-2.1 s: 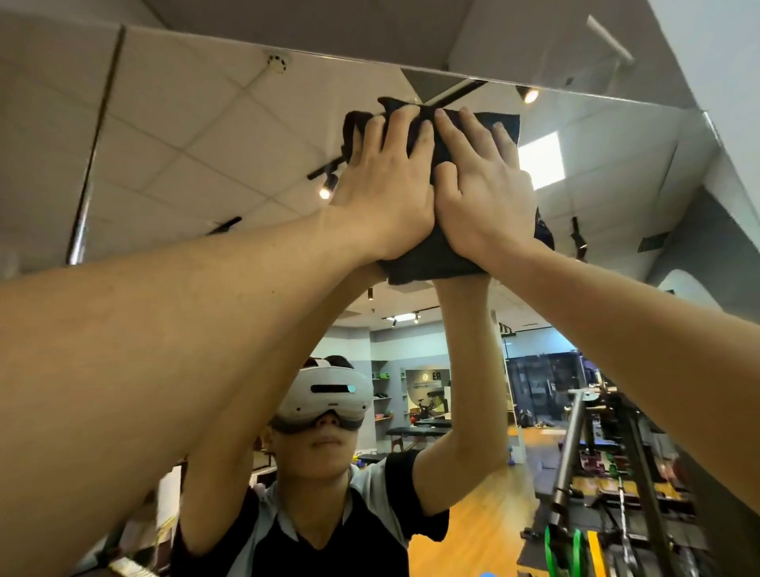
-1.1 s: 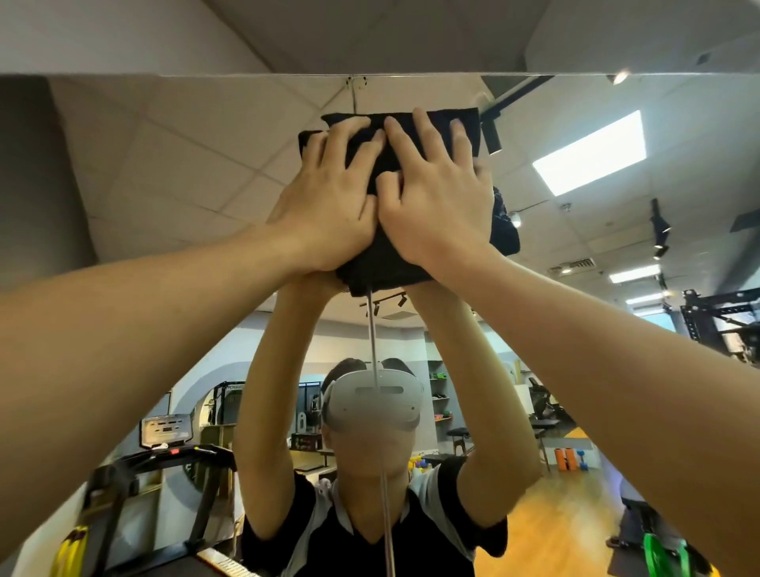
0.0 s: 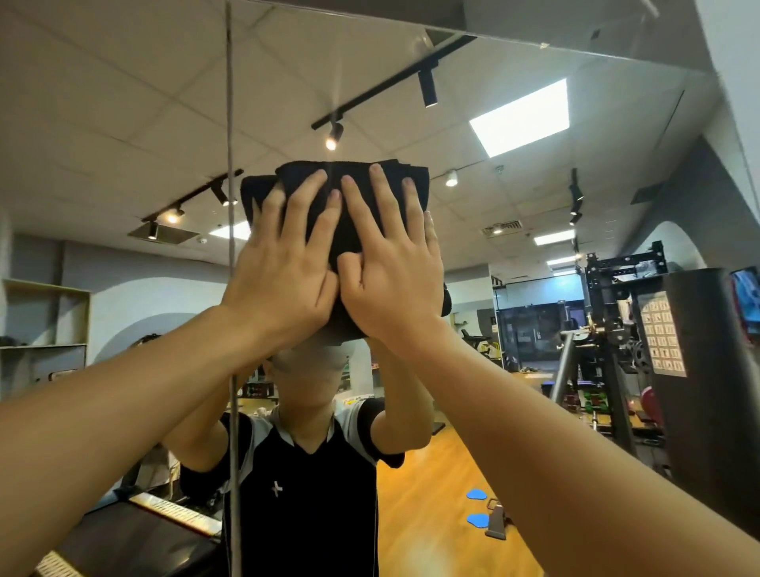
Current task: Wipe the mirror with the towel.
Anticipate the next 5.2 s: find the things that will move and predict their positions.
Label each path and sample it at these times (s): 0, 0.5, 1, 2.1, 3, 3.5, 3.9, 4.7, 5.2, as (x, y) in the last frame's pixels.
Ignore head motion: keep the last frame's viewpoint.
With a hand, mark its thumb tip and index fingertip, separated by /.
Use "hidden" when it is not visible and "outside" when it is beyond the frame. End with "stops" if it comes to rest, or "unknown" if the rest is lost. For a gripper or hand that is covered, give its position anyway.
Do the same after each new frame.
black folded towel: (341, 244) (475, 253) (577, 256) (737, 246) outside (716, 355) (615, 378) (339, 436) (301, 475)
left hand: (337, 262)/(331, 196) (479, 261)/(467, 204) (593, 265)/(576, 209) (751, 254)/(737, 208) outside/(748, 300) (706, 371)/(694, 317) (600, 398)/(586, 335) (297, 465)/(301, 382) (273, 517)/(271, 428)
right hand: (355, 253)/(361, 180) (489, 257)/(493, 191) (597, 257)/(596, 199) (750, 246)/(752, 201) outside (715, 366)/(723, 306) (612, 395)/(618, 323) (315, 468)/(338, 369) (282, 525)/(296, 421)

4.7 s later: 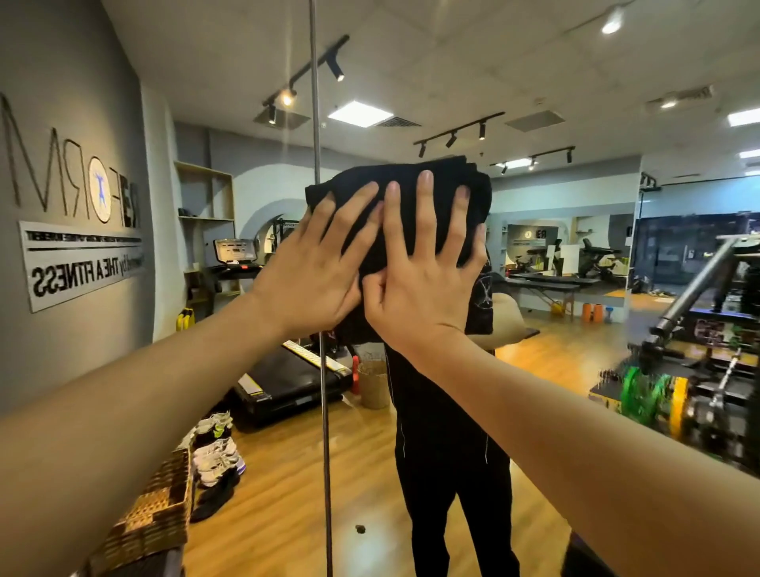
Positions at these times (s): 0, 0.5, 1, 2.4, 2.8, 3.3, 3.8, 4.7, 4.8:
black folded towel: (401, 250) (368, 276) (391, 351) outside outside outside outside outside (746, 485)
left hand: (365, 267)/(372, 200) (346, 301)/(347, 237) (381, 376)/(384, 312) outside outside outside outside (735, 509)/(758, 444) (692, 503)/(716, 440)
right hand: (380, 273)/(404, 189) (352, 308)/(365, 231) (386, 366)/(405, 309) outside outside outside outside (746, 515)/outside (703, 509)/(747, 437)

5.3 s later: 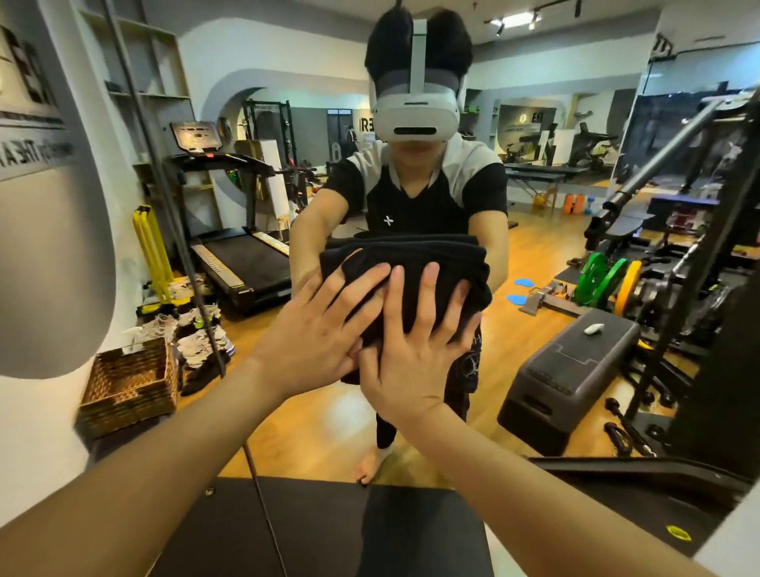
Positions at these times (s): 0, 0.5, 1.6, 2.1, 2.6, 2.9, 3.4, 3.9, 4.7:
black folded towel: (406, 312) (283, 312) (269, 406) (335, 405) (482, 406) (611, 413) (721, 414) outside (647, 330)
left hand: (359, 329)/(375, 272) (245, 333)/(250, 278) (253, 434)/(254, 386) (330, 437)/(331, 389) (486, 445)/(495, 395) (602, 453)/(613, 401) (705, 459)/(738, 402) outside (589, 334)/(623, 289)
right hand: (362, 335)/(396, 269) (248, 340)/(268, 278) (265, 439)/(268, 393) (350, 432)/(348, 392) (500, 438)/(515, 399) (622, 441)/(639, 404) (724, 443)/outside (757, 437)/outside (596, 333)/(654, 281)

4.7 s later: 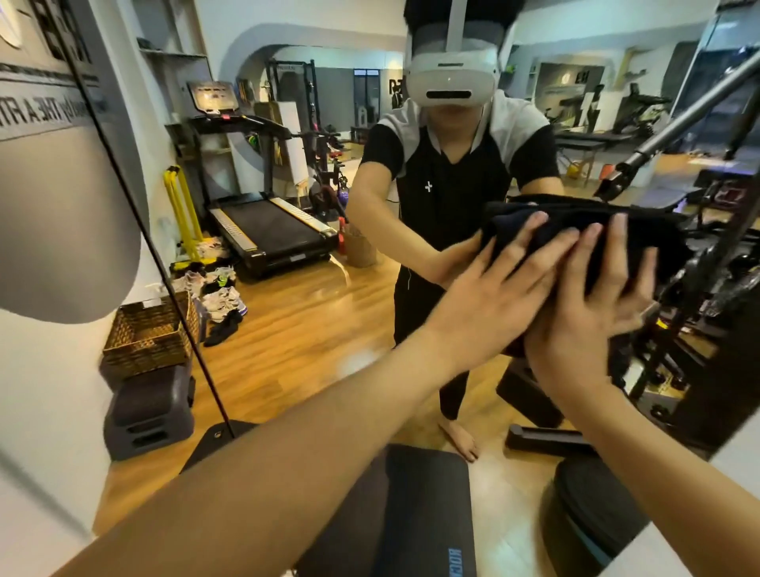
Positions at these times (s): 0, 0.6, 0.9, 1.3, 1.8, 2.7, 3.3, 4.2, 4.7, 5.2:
black folded towel: (582, 280) (245, 296) (228, 327) (245, 373) (287, 400) (471, 420) (620, 442) (651, 472) (642, 492) (587, 497)
left hand: (523, 282)/(559, 234) (199, 299)/(214, 262) (189, 334)/(207, 305) (226, 401)/(233, 359) (288, 435)/(290, 392) (468, 459)/(485, 419) (604, 478)/(627, 439) (629, 508)/(648, 469) (608, 519)/(643, 483) (549, 507)/(579, 479)
right hand: (537, 284)/(594, 227) (233, 317)/(232, 259) (224, 348)/(219, 304) (240, 400)/(239, 359) (289, 422)/(287, 392) (489, 447)/(494, 419) (643, 467)/(653, 442) (653, 500)/(672, 470) (632, 515)/(662, 484) (565, 524)/(599, 489)

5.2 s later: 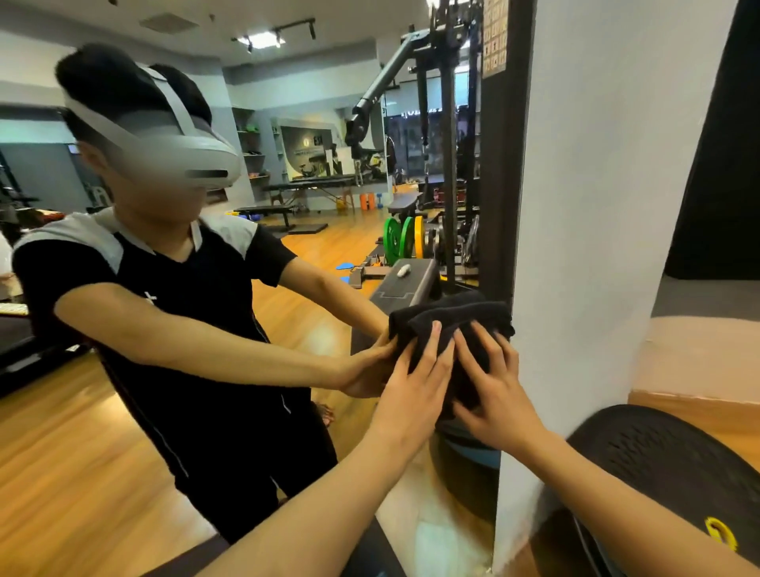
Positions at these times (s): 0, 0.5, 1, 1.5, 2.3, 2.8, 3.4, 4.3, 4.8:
black folded towel: (452, 351) (451, 348) (360, 388) (157, 498) outside outside outside (274, 535) (420, 449)
left hand: (427, 393)/(437, 335) (434, 395)/(435, 334) (324, 457)/(321, 393) outside/(85, 507) outside outside outside outside/(282, 543) (418, 498)/(424, 462)
right hand: (448, 402)/(457, 331) (430, 396)/(447, 333) (328, 452)/(343, 375) outside/(94, 492) outside outside outside (311, 548)/(287, 528) (437, 469)/(431, 444)

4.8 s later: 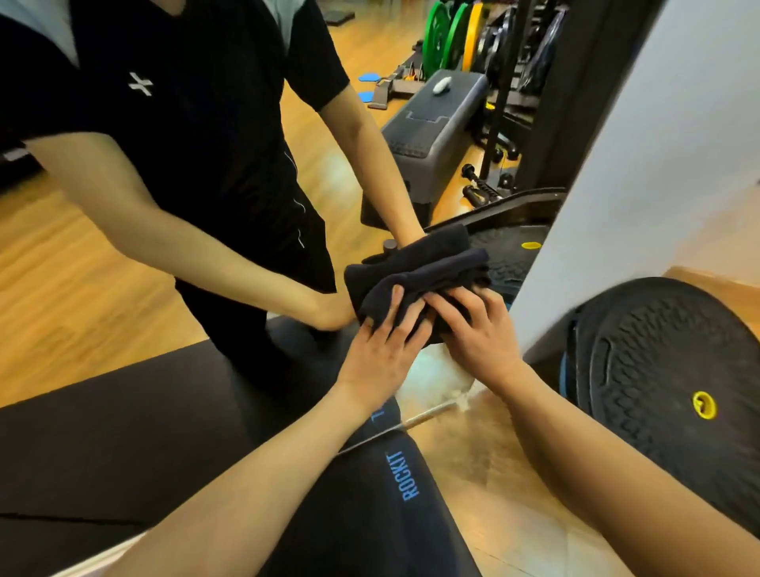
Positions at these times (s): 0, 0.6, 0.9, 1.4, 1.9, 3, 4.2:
black folded towel: (420, 290) (497, 272) (494, 289) (473, 329) (444, 346) (205, 454) (164, 498)
left hand: (408, 338)/(422, 304) (483, 315)/(498, 290) (481, 328)/(496, 307) (453, 378)/(466, 345) (420, 405)/(425, 362) (182, 526)/(179, 486) (155, 576)/(159, 528)
right hand: (436, 313)/(434, 287) (506, 292)/(511, 274) (498, 313)/(506, 293) (472, 354)/(474, 334) (433, 371)/(435, 347) (202, 496)/(184, 473) (184, 520)/(161, 510)

